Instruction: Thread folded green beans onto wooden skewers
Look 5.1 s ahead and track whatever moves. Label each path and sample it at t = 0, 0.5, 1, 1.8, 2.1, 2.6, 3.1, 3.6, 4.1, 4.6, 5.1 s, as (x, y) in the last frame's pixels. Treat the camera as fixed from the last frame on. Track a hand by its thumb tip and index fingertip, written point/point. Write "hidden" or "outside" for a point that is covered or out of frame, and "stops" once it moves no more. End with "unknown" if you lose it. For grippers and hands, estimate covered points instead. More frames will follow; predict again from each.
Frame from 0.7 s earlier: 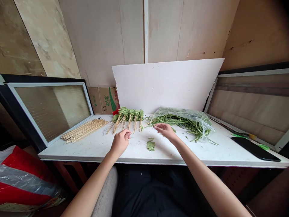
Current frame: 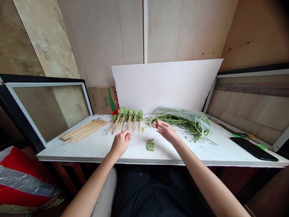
green bean piece: (154, 124) (154, 124) (154, 126) (153, 127) (154, 124) (157, 121) (155, 122) (154, 123) (149, 127) (145, 130) (143, 126)
right hand: (159, 123)/(156, 122) (158, 123)/(156, 123) (157, 124)/(156, 124) (156, 125)/(155, 125) (158, 122)/(155, 123) (158, 121)/(156, 122) (156, 122)/(155, 122) (155, 123)/(154, 123) (150, 127)/(148, 129) (147, 130)/(145, 131) (149, 136)/(147, 134)

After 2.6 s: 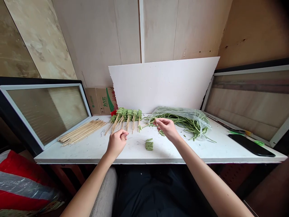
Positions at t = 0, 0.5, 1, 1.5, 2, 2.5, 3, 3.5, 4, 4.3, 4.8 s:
green bean piece: (155, 121) (153, 121) (152, 122) (147, 127) (144, 129) stops
green bean piece: hidden hidden hidden hidden hidden hidden (152, 135) (153, 124) stops
right hand: (156, 121)/(154, 122) (154, 122)/(153, 121) (153, 123)/(152, 123) (149, 126)/(146, 128) (145, 130)/(143, 131) (148, 135)/(146, 133) (153, 136)/(151, 135) (157, 123)/(154, 125) stops

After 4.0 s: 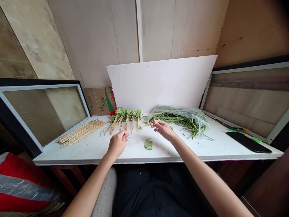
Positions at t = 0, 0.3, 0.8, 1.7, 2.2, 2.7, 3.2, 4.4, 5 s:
green bean piece: (151, 123) (152, 123) (152, 123) (152, 124) (151, 124) (152, 123) (151, 121) (140, 126) (141, 125)
green bean piece: hidden hidden hidden hidden hidden hidden hidden (148, 139) (151, 125)
left hand: (126, 135)/(128, 137) (127, 134)/(128, 137) (126, 135)/(128, 137) (125, 137)/(128, 139) (124, 137)/(127, 139) (125, 136)/(128, 137) (123, 140)/(128, 140) (126, 133)/(128, 136) (127, 134)/(129, 136)
right hand: (155, 122)/(153, 124) (155, 122)/(153, 125) (155, 122)/(153, 125) (154, 123)/(152, 126) (153, 123)/(151, 127) (154, 122)/(152, 124) (152, 121)/(151, 122) (148, 138)/(147, 138) (151, 126)/(150, 125)

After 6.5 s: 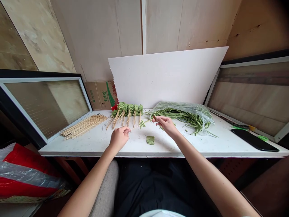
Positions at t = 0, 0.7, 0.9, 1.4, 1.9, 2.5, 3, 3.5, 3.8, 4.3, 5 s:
green bean piece: (154, 119) (154, 118) (154, 118) (153, 118) (147, 122) stops
green bean piece: hidden hidden hidden hidden hidden hidden (150, 136) (150, 136) (150, 135) (151, 127) (152, 121)
right hand: (157, 117)/(153, 118) (156, 117)/(155, 118) (155, 117)/(154, 119) (154, 118)/(153, 119) (148, 122)/(147, 125) (147, 126)/(146, 126) (148, 130)/(147, 130) (152, 136)/(151, 136) (152, 135)/(150, 136) (151, 128)/(151, 128) (156, 119)/(153, 121)

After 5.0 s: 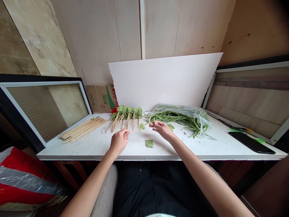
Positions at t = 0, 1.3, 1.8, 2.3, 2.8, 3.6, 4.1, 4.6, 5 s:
green bean piece: (151, 124) (152, 123) (152, 124) (154, 122) (154, 122) (152, 123) (148, 122) (146, 123) (145, 123)
right hand: (155, 122)/(152, 124) (156, 122)/(153, 123) (155, 123)/(153, 123) (156, 122)/(154, 121) (156, 121)/(154, 123) (153, 122)/(151, 124) (149, 122)/(148, 123) (147, 124)/(147, 126) (146, 127)/(144, 125)

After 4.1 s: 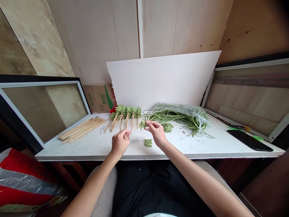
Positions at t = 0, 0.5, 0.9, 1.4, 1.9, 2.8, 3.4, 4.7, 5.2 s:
green bean piece: hidden (148, 140) (148, 140) (148, 140) (151, 124) (149, 123) (150, 123) (152, 121) (152, 120)
right hand: (148, 121)/(146, 122) (145, 124)/(145, 125) (145, 126)/(143, 125) (148, 140)/(148, 140) (151, 123)/(150, 124) (153, 120)/(151, 121) stops

